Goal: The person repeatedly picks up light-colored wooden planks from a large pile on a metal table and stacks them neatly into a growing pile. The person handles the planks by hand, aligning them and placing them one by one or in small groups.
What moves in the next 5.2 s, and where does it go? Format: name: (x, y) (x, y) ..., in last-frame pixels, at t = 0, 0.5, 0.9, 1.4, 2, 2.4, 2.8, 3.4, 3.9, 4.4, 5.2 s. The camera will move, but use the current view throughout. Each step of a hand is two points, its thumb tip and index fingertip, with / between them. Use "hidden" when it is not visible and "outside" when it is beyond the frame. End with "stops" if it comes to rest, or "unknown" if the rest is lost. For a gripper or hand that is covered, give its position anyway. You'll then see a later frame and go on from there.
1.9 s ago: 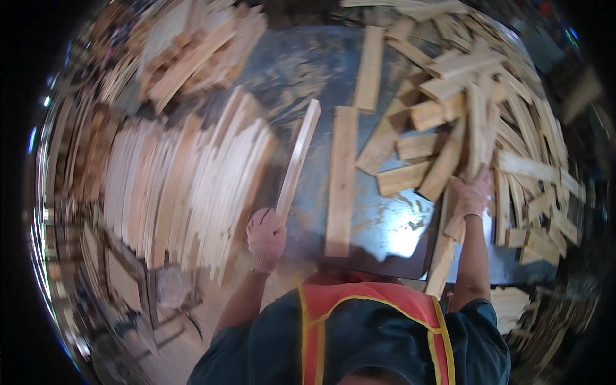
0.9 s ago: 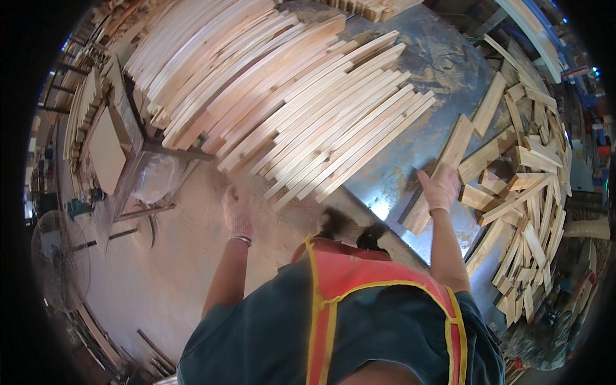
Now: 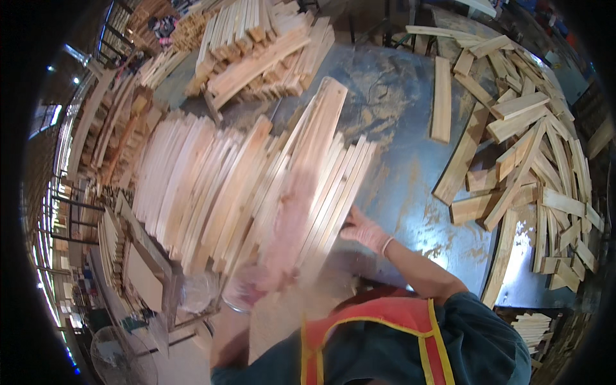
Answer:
knotty pinkish plank: (308, 183) (361, 157) (338, 171) (240, 190) (235, 202) hidden hidden hidden hidden hidden hidden
light wooden plank: (441, 99) (441, 99) (438, 95) (355, 211) (359, 207) hidden hidden hidden hidden hidden hidden
narrow wooden plank: (501, 258) (501, 258) (501, 258) (501, 258) (501, 258) (501, 258) (504, 238) (430, 214) (356, 226) (351, 223) (351, 223)
wide pale plank: hidden hidden hidden hidden hidden hidden hidden hidden hidden (253, 224) (233, 202)
left hand: (270, 272)/(286, 251) (345, 231)/(350, 220) (319, 227)/(313, 227) (234, 234)/(221, 222) (229, 235)/(222, 222) (218, 265)/(204, 248) (215, 249)/(206, 233) (268, 278)/(254, 271) (262, 266)/(267, 265) (235, 284)/(234, 272) (234, 234)/(222, 214)
right hand: (339, 230)/(343, 206) (400, 172)/(400, 164) (433, 127)/(447, 112) (350, 260)/(350, 238) (364, 274)/(373, 251) (354, 286)/(362, 270) (489, 258)/(502, 257) (430, 214)/(431, 203) (357, 225)/(361, 214) (298, 202)/(285, 175) (372, 239)/(386, 221)

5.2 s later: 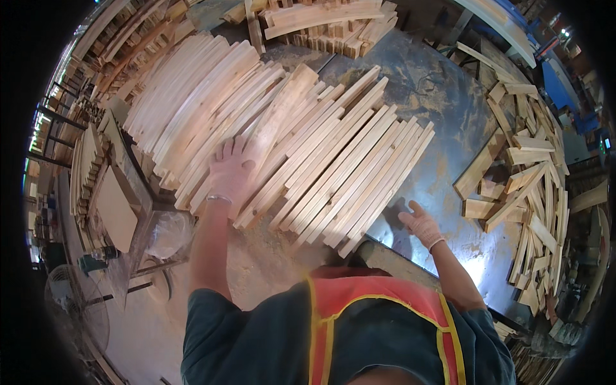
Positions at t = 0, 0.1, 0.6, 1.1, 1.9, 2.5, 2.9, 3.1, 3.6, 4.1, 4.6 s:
wide pale plank: (272, 130) (279, 138) (277, 148) hidden hidden hidden hidden hidden hidden hidden hidden
large bundle of planks: hidden hidden (347, 178) (358, 169) (429, 141) (420, 166) (399, 174) (407, 173) (435, 100) (401, 40) (406, 40)
bundle of uneven planks: hidden hidden hidden hidden hidden hidden hidden hidden hidden (348, 109) (333, 128)
left hand: (257, 166)/(251, 140) (256, 168)/(250, 141) (262, 178)/(252, 153) (286, 229)/(290, 235) (422, 145)/(390, 113) (397, 167)/(396, 144) (356, 193)/(357, 177) (375, 196)/(365, 188) (423, 110)/(405, 103) (368, 47)/(365, 42) (328, 163)/(319, 133)
right hand: (399, 211)/(409, 199) (382, 206)/(394, 198) (362, 203)/(381, 188) (379, 199)/(385, 187) (458, 151)/(457, 142) (444, 172)/(443, 154) (424, 211)/(426, 191) (423, 220)/(424, 206) (450, 120)/(449, 122) (414, 63)/(414, 61) (396, 157)/(392, 149)

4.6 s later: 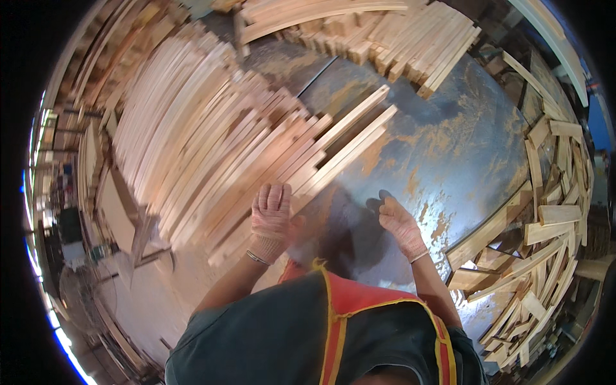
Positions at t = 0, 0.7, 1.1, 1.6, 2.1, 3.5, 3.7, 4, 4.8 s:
bundle of uneven planks: (313, 168) (334, 192) (350, 180) (440, 89) (332, 235) (337, 227) (336, 229) (333, 234) hidden
pair of thin pale planks: hidden hidden hidden hidden hidden (335, 225) (341, 219) (346, 216) (356, 224)
left hand: (299, 216)/(288, 185) (262, 258)/(264, 249) (339, 203)/(318, 170) (410, 192)/(386, 58) (315, 255)/(308, 227) (277, 254)/(258, 228) (313, 272)/(296, 236) (325, 283)/(315, 256) (305, 263)/(305, 230)
right hand: (382, 215)/(384, 195) (336, 198)/(353, 181) (340, 195)/(361, 187) (419, 184)/(528, 116) (321, 278)/(360, 253) (367, 258)/(390, 238) (354, 257)/(370, 237) (337, 254)/(357, 230) (370, 241)/(369, 238)

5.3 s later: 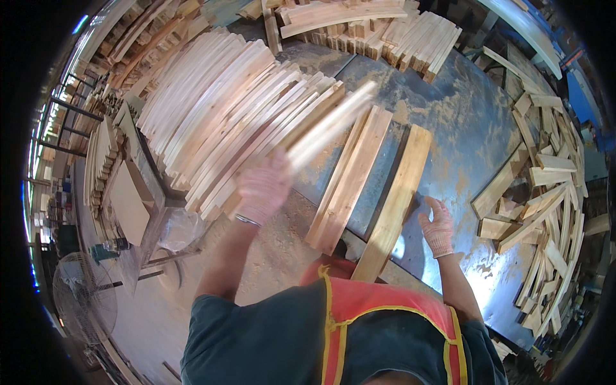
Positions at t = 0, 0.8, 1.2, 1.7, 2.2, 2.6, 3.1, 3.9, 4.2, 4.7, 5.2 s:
pair of thin pale planks: (313, 140) (295, 145) hidden hidden hidden hidden hidden hidden hidden hidden hidden
pair of pinkish planks: (348, 178) (342, 156) (312, 152) hidden hidden hidden hidden hidden hidden hidden hidden
yellowish wooden planks: (395, 204) (398, 192) (324, 159) hidden hidden hidden hidden hidden hidden hidden hidden
small bunch of wooden planks: hidden hidden hidden (555, 169) (555, 169) (548, 178) (490, 191) (345, 170) (370, 156) hidden hidden
left hand: (289, 183)/(279, 156) (320, 224)/(313, 195) (305, 198)/(298, 172) (393, 177)/(404, 152) (534, 161)/(533, 140) (540, 182)/(531, 161) (457, 220)/(459, 207) (309, 203)/(301, 178) (417, 191)/(424, 163) (515, 117)/(510, 101) (526, 84)/(523, 94)
right hand: (421, 215)/(427, 198) (385, 195)/(410, 174) (320, 180)/(328, 167) (509, 226)/(514, 228) (547, 211)/(550, 215) (551, 181)/(553, 192) (477, 207)/(474, 197) (369, 196)/(371, 176) (521, 183)/(530, 186) (536, 196)/(528, 188) (534, 195)/(528, 186)

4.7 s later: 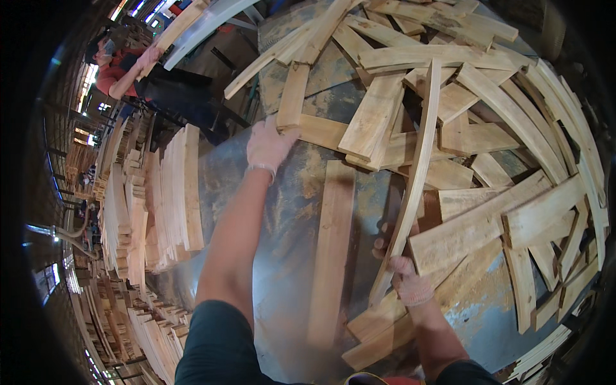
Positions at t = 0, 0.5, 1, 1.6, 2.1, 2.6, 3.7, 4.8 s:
long wooden plank: (414, 183) (417, 179) (413, 185) (415, 205) (271, 340) (234, 367) hidden hidden
short wooden plank: (293, 96) (259, 113) (279, 130) (341, 154) (256, 337) hidden hidden hidden
pale wooden plank: (371, 116) (371, 116) (371, 116) (360, 144) (265, 337) hidden hidden hidden
bunch of wide planks: (481, 221) (481, 221) (481, 221) (481, 221) (481, 221) (481, 221) (532, 223) (306, 357)
left hand: (296, 134)/(274, 123) (199, 142)/(225, 143) (250, 181)/(285, 175) (321, 230)/(318, 197) outside/(282, 364) outside/(240, 380) (497, 230)/(476, 190) (312, 382)/(286, 367)
right hand: (393, 261)/(400, 214) (394, 256)/(398, 211) (394, 258)/(397, 210) (393, 282)/(389, 241) outside/(285, 353) (249, 383)/(254, 368) (535, 226)/(536, 229) outside

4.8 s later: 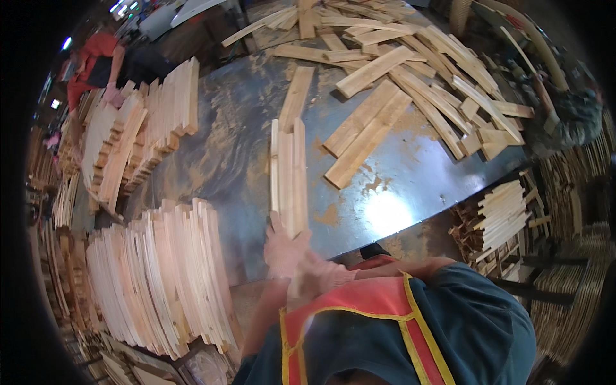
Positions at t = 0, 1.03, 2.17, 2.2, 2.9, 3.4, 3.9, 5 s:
pale wooden plank: (489, 108) (470, 115) hidden hidden hidden hidden hidden hidden
light wooden plank: (373, 71) (373, 71) (380, 122) (377, 127) (259, 246) (268, 214) (217, 252) (238, 226)
light wooden plank: hidden hidden (431, 73) (429, 75) (320, 99) (344, 140) (325, 131) hidden
left hand: (296, 233)/(269, 216) (372, 133)/(359, 108) (401, 136)/(396, 136) (396, 138)/(392, 139) (263, 269)/(247, 260) (298, 236)/(286, 226) (235, 273)/(230, 269) (253, 269)/(231, 256)
right hand: (309, 284)/(299, 262) (486, 119)/(482, 104) (429, 64)/(432, 72) (426, 65)/(429, 73) (349, 112)/(337, 86) (284, 198)/(278, 164) (371, 143)/(355, 117) (364, 134)/(370, 115)

